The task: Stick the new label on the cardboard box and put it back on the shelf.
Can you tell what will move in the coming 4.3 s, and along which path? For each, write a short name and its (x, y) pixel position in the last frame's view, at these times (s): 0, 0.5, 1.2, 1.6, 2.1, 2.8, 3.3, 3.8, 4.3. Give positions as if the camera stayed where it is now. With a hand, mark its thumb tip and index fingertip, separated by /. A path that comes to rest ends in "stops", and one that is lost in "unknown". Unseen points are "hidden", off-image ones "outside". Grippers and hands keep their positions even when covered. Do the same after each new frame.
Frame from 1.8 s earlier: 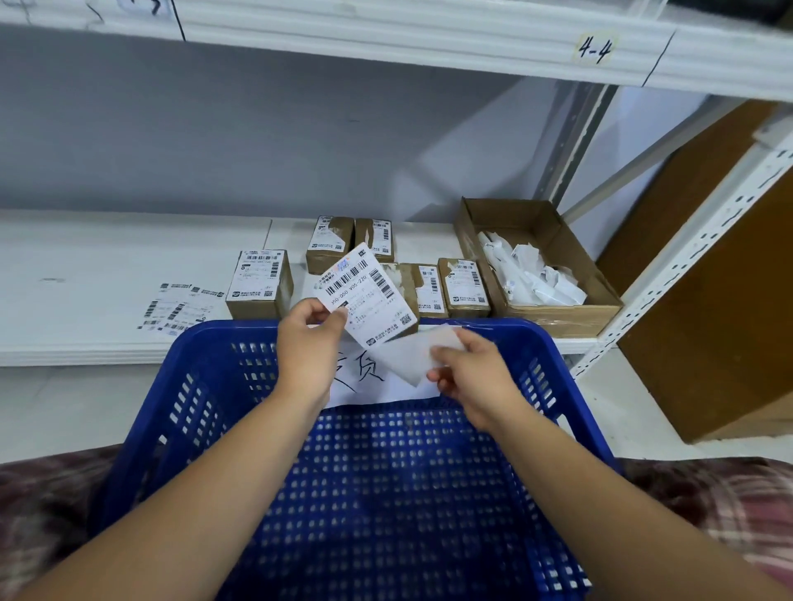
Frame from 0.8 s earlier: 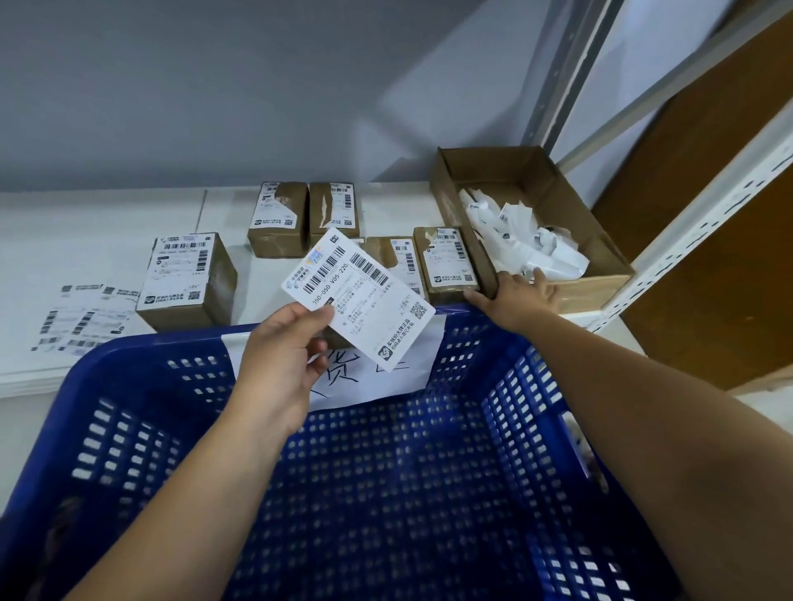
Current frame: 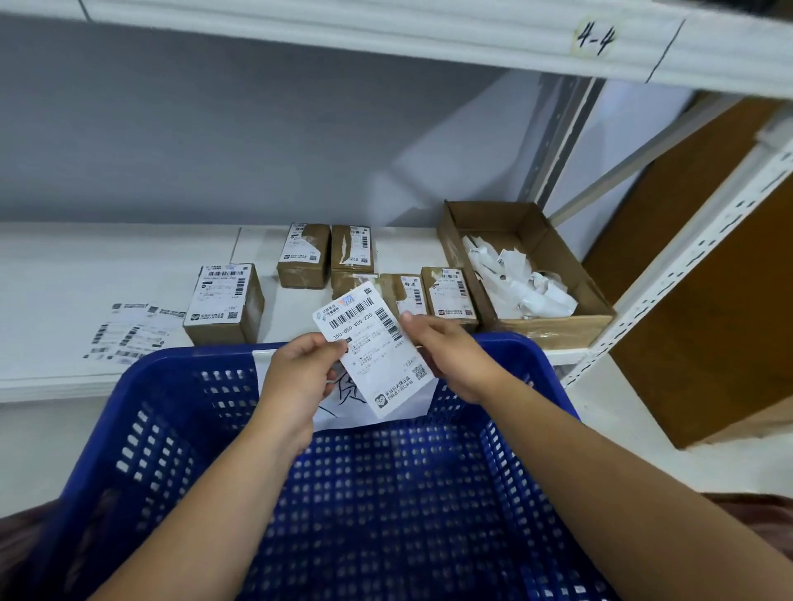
new white shipping label: (374, 347) (399, 327) (389, 299) (394, 303) (384, 348) (386, 382) stops
small taped cardboard box: (361, 316) (361, 316) (363, 318) (362, 329) (347, 380) (372, 405) (373, 411) stops
left hand: (342, 343)/(348, 344) (317, 313)/(301, 294) (341, 304)/(361, 321) (343, 325)/(313, 299) (322, 382)/(298, 326) (346, 367)/(320, 310) (340, 374)/(321, 320) (341, 376)/(322, 319) (331, 376)/(319, 326)
right hand: (393, 314)/(387, 330) (410, 331)/(410, 332) (394, 307)/(384, 303) (405, 316)/(392, 313) (411, 354)/(393, 359) (409, 375)/(389, 378) (411, 381)/(395, 380) (408, 380)/(392, 387) (409, 381)/(393, 387)

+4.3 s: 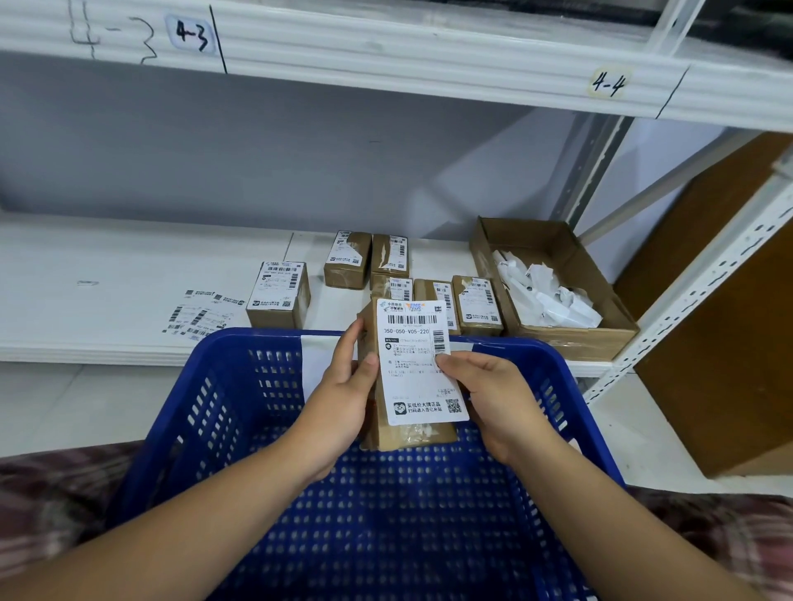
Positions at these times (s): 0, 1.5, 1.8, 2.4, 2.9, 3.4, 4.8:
new white shipping label: (419, 361) (423, 362) (427, 358) (419, 360) (418, 359) (403, 352) (381, 418)
small taped cardboard box: (409, 374) (412, 374) (416, 369) (413, 370) (413, 368) (399, 363) (384, 428)
left hand: (375, 347)/(366, 308) (390, 370)/(375, 309) (398, 395)/(381, 307) (400, 361)/(375, 302) (400, 364)/(371, 304) (387, 358)/(360, 303) (401, 354)/(373, 339)
right hand: (437, 359)/(423, 363) (441, 355)/(428, 364) (447, 351)/(434, 356) (442, 352)/(428, 354) (439, 349)/(458, 303) (414, 373)/(422, 330) (377, 414)/(405, 314)

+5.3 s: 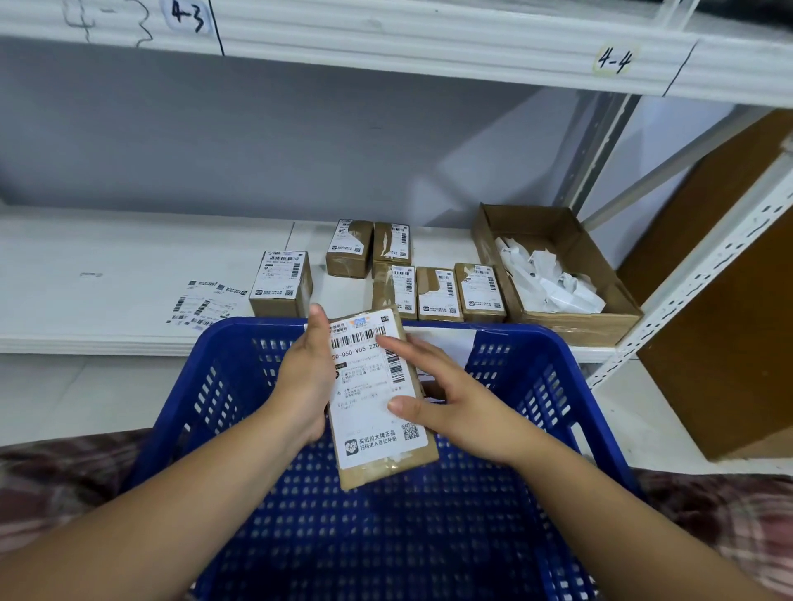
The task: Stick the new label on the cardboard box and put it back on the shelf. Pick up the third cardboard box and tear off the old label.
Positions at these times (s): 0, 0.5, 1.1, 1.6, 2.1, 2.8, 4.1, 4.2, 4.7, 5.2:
new white shipping label: (375, 388) (385, 357) (410, 318) (415, 323) (394, 317) (355, 259) (330, 283) stops
small taped cardboard box: (379, 399) (387, 367) (409, 332) (415, 336) (396, 334) (356, 273) (330, 292) stops
small cardboard box with yellow sticker: (394, 291) (394, 291) (394, 291) (394, 291) (394, 291) (394, 291) (386, 285) (387, 286) (384, 285) (391, 260)
old torn shipping label: (403, 289) (403, 289) (403, 289) (403, 289) (403, 289) (403, 289) (396, 278) (396, 278) (395, 279) (405, 252)
left hand: (319, 303)/(357, 337) (382, 320)/(383, 318) (406, 367)/(404, 365) (402, 355)/(396, 339) (371, 334)/(373, 339) (298, 282)/(290, 274) (307, 317)/(314, 295) (323, 313)/(332, 305) (345, 323)/(358, 325) (350, 287)/(353, 286)
right hand: (385, 402)/(378, 329) (402, 427)/(397, 312) (421, 374)/(438, 287) (424, 367)/(442, 291) (398, 363)/(420, 309) (351, 301)/(362, 260) (367, 305)/(404, 274) (364, 308)/(403, 276) (356, 309)/(401, 278) (364, 293)/(414, 253)

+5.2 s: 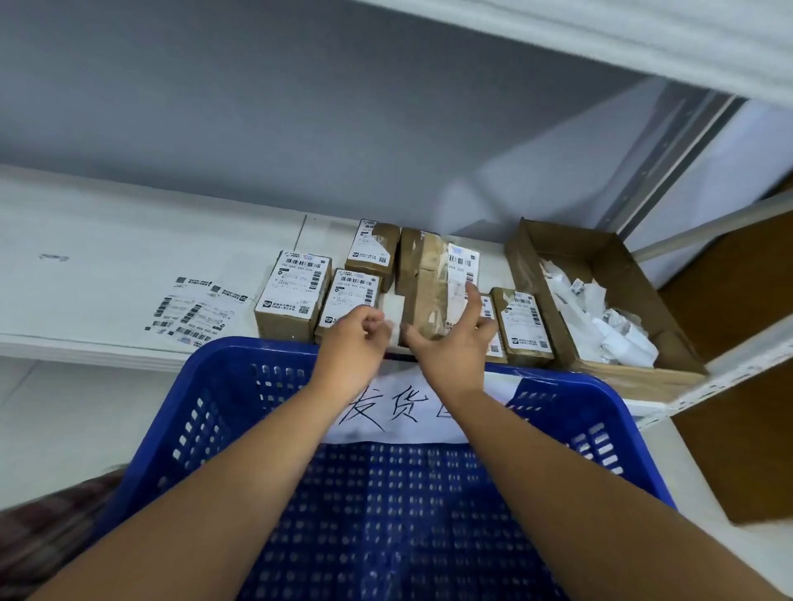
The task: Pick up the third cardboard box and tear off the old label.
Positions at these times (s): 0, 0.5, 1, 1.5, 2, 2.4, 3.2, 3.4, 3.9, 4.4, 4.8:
small cardboard box with yellow sticker: (444, 290) (491, 396) (525, 557) (504, 552) (498, 577) (494, 595) outside outside (498, 551) (505, 571) (472, 585)
old torn shipping label: (462, 281) (522, 384) (558, 560) (519, 551) (512, 583) (509, 599) outside outside (513, 562) (514, 591) (535, 582)
left hand: (389, 320)/(391, 316) (453, 357)/(430, 323) (479, 472)/(476, 393) (479, 446)/(485, 388) (477, 447)/(480, 420) (477, 438)/(466, 430) (465, 454)/(478, 457) (472, 456)/(488, 465) (495, 452)/(488, 406) (509, 462)/(500, 430) (510, 494)/(514, 469)
right hand: (403, 326)/(468, 282) (498, 400)/(551, 322) (528, 447)/(520, 408) (514, 476)/(514, 413) (506, 499)/(504, 432) (512, 501)/(500, 433) (513, 447)/(508, 434) (518, 445)/(511, 434) (548, 440)/(543, 429) (515, 459)/(534, 424) (544, 425)/(505, 448)

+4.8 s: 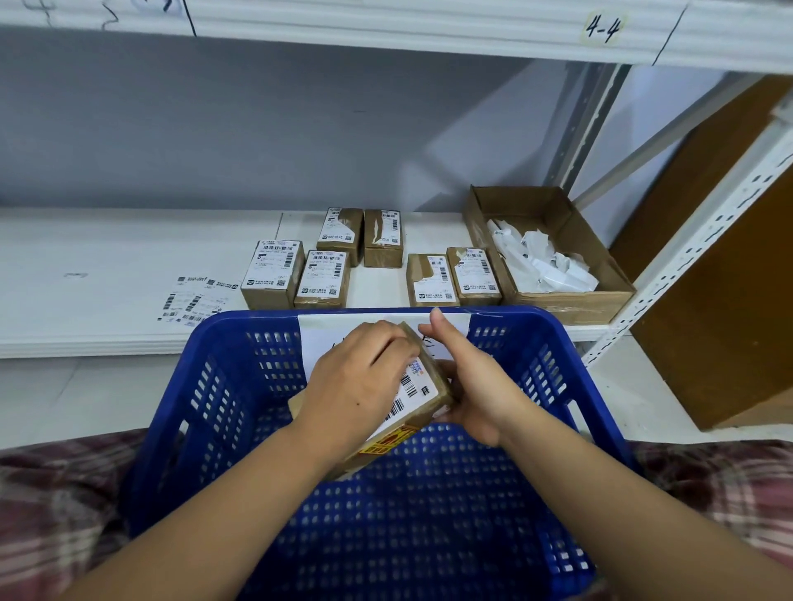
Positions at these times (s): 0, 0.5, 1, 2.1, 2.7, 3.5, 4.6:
old torn shipping label: (409, 392) (416, 400) (420, 393) (414, 381) (419, 379) (412, 372) (411, 397)
left hand: (404, 355)/(410, 342) (413, 356)/(415, 349) (414, 360)/(416, 361) (409, 353)/(405, 353) (406, 363)/(406, 363) (420, 358)/(421, 344) (421, 363)/(424, 364)
right hand: (432, 313)/(408, 333) (408, 347)/(397, 357) (412, 343)/(409, 363) (410, 347)/(393, 338) (416, 346)/(408, 334) (415, 331)/(404, 329) (424, 346)/(403, 339)

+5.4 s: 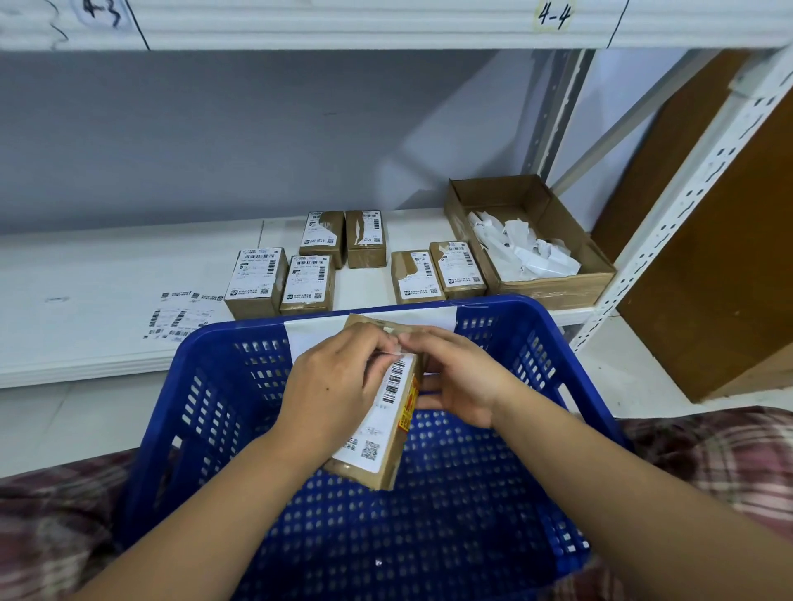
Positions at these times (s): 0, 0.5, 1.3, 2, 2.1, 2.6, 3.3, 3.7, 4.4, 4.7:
small cardboard box with yellow sticker: (368, 403) (392, 396) (413, 390) (417, 371) (413, 365) (392, 358) (401, 367) (407, 361) (421, 359) (421, 360)
old torn shipping label: (382, 413) (410, 410) (424, 403) (435, 386) (429, 382) (391, 370) (407, 396) (414, 388) (424, 383) (413, 380)
left hand: (393, 350)/(387, 348) (411, 363)/(400, 365) (422, 378)/(413, 378) (429, 381)/(422, 384) (424, 370)/(417, 367) (411, 371)/(390, 351) (394, 377)/(390, 372) (399, 376)/(392, 371) (409, 385)/(398, 383) (414, 375)/(400, 361)
right hand: (394, 339)/(385, 338) (412, 331)/(404, 333) (423, 326)/(423, 331) (437, 310)/(438, 319) (438, 308)/(438, 316) (405, 327)/(390, 351) (401, 351)/(399, 360) (407, 345)/(405, 358) (424, 341)/(425, 355) (419, 341)/(422, 355)

